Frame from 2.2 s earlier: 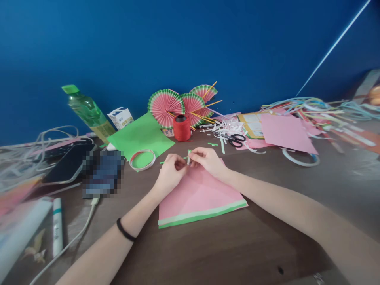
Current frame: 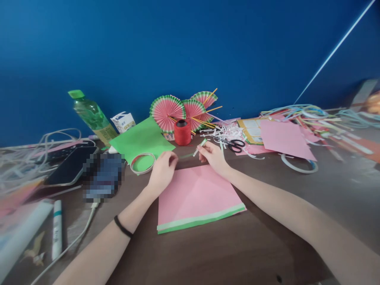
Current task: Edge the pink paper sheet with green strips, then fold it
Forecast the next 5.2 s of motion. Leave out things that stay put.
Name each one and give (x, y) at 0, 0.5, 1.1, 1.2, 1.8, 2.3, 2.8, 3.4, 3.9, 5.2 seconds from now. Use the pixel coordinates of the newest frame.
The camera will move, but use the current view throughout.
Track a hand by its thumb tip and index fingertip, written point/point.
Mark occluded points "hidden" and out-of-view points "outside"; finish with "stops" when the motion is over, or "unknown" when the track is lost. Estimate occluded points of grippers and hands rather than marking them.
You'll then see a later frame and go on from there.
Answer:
thin green paper strip: (182, 158) (175, 159) (181, 159) (180, 158) (181, 163) stops
short piece of white tape: (199, 148) (196, 153) (188, 159) (188, 160) (185, 164) (185, 164) (185, 165) hidden hidden hidden
left hand: (176, 159)/(176, 161) (177, 164)/(182, 155) (173, 160)/(178, 157) (170, 160)/(176, 159) (178, 160)/(177, 165) (181, 163)/(178, 167) stops
right hand: (198, 146)/(200, 152) (196, 154)/(192, 155) (190, 162)/(186, 157) (189, 162)/(188, 160) (188, 165)/(188, 165) (188, 165)/(189, 166) (188, 166)/(189, 166) (188, 167)/(187, 167) stops

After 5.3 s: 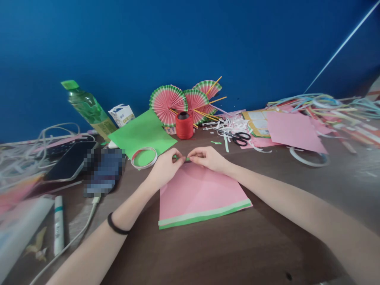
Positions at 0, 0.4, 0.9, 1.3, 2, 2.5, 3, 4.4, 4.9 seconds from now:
thin green paper strip: (186, 159) (186, 159) (186, 160) (185, 159) (179, 146) (182, 151) (188, 150) stops
roll of white double-sided tape: (144, 158) (144, 158) (144, 158) (144, 158) (144, 158) (147, 155) (176, 144) (177, 146) (175, 144)
short piece of white tape: hidden hidden hidden hidden hidden hidden hidden (181, 157) (175, 151)
left hand: (185, 158)/(181, 162) (184, 159)/(182, 160) (182, 161)/(183, 163) (182, 159)/(182, 162) (164, 151)/(169, 150) (154, 160)/(150, 161) (174, 152)/(176, 152) (171, 150)/(181, 146) (170, 148)/(180, 141)
right hand: (190, 160)/(187, 160) (190, 160)/(188, 161) (190, 161)/(188, 161) (191, 161)/(191, 162) (200, 146)/(194, 145) (204, 147)/(199, 150) (197, 147)/(189, 136) (190, 162)/(194, 163) (189, 168)/(183, 169)

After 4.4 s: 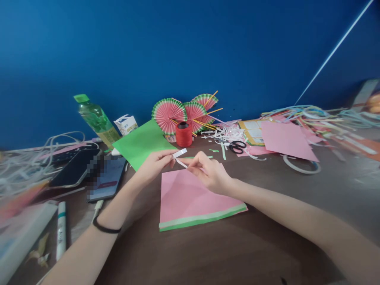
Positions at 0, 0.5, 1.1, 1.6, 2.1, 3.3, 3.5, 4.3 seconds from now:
thin green paper strip: (189, 158) (189, 158) (189, 158) (189, 158) (189, 158) (186, 160) (185, 161) (183, 164)
roll of white double-sided tape: (178, 154) (176, 152) (176, 152) (149, 158) (142, 163) stops
short piece of white tape: (182, 164) (176, 159) (177, 160) (175, 172) (186, 167) (175, 157) (174, 157) (178, 160)
left hand: (172, 157)/(181, 153) (172, 155)/(181, 149) (170, 154)/(178, 151) (151, 159)/(155, 156) (182, 166)/(184, 166) (173, 157)/(176, 159) (173, 157)/(175, 159) (175, 161)/(175, 166)
right hand: (190, 169)/(193, 170) (189, 174)/(183, 175) (190, 179)/(184, 179) (187, 184)/(180, 178) (191, 172)/(191, 171) (197, 161)/(194, 160) (198, 161)/(195, 161) (192, 164)/(190, 160)

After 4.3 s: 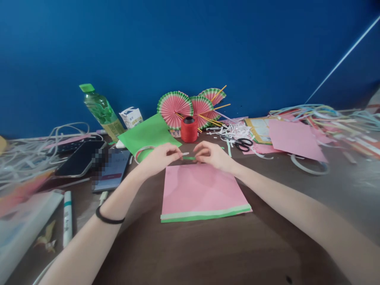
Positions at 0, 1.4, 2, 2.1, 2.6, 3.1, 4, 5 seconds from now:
thin green paper strip: (189, 158) (197, 177) (201, 176) (201, 176) (202, 177) (201, 177) (204, 172) (199, 172)
short piece of white tape: (184, 154) (196, 175) (197, 177) (197, 177) (197, 177) (197, 177) (197, 172) (197, 172)
left hand: (181, 155)/(181, 160) (193, 176)/(190, 183) (194, 177)/(191, 185) (194, 177)/(191, 185) (194, 177)/(191, 185) (194, 177)/(191, 185) (192, 175)/(191, 179) (192, 172)/(191, 177)
right hand: (198, 159)/(196, 155) (200, 178)/(201, 175) (203, 177)/(198, 176) (203, 177)/(199, 176) (203, 177)/(198, 176) (202, 177)/(197, 176) (199, 170)/(199, 174) (203, 174)/(203, 176)

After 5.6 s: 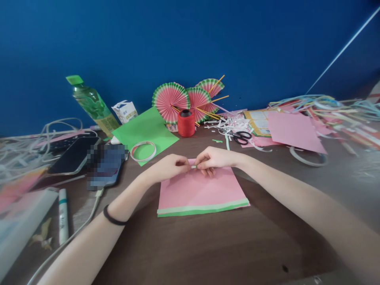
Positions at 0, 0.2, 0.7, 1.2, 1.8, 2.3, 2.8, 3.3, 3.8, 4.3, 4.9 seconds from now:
left hand: (189, 168)/(187, 173) (189, 168)/(187, 173) (189, 167)/(188, 173) (190, 168)/(188, 173) (188, 166)/(187, 171) (189, 166)/(186, 170) (190, 165)/(187, 162) (185, 166)/(188, 164) (183, 165)/(186, 166) (185, 166)/(186, 168) (186, 165)/(188, 160)
right hand: (198, 170)/(197, 172) (198, 170)/(197, 172) (198, 169)/(197, 172) (192, 166)/(197, 173) (195, 166)/(195, 169) (195, 165)/(193, 167) (197, 165)/(193, 168) (198, 162)/(195, 165) (198, 162)/(195, 164) stops

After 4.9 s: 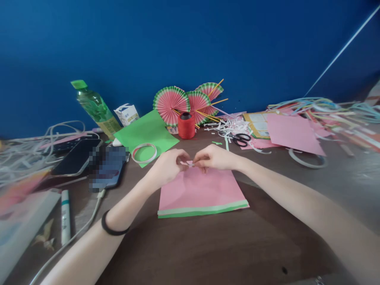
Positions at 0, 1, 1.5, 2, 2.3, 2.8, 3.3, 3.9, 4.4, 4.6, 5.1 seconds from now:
roll of white double-sided tape: (144, 154) (144, 154) (144, 154) (144, 154) (144, 154) (144, 154) (144, 154) (144, 154) (144, 154) (144, 154) (151, 150)
left hand: (186, 167)/(189, 162) (187, 167)/(187, 168) (186, 167)/(188, 170) (186, 170)/(188, 171) (186, 169)/(187, 171) (183, 169)/(184, 171) (186, 165)/(187, 169) (177, 167)/(174, 171) (175, 166)/(173, 171) (167, 155)/(164, 162) (158, 152)/(155, 156)
right hand: (197, 167)/(194, 169) (197, 166)/(192, 168) (199, 168)/(196, 169) (199, 168)/(195, 171) (200, 166)/(198, 170) (203, 163)/(201, 167) (202, 162)/(200, 167) (207, 158)/(212, 164) (210, 160)/(213, 163) (212, 159)/(213, 163) (207, 161)/(208, 161)

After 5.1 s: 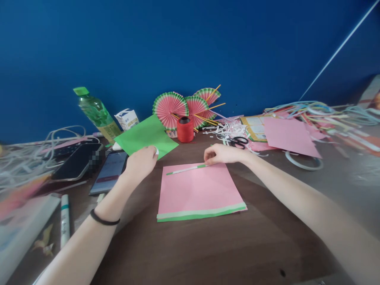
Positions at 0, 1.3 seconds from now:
thin green paper strip: (191, 169) (198, 167)
roll of white double-sided tape: (151, 154) (181, 153)
left hand: (157, 156)/(155, 160) (191, 159)/(190, 152)
right hand: (206, 164)/(206, 164) (192, 156)/(185, 149)

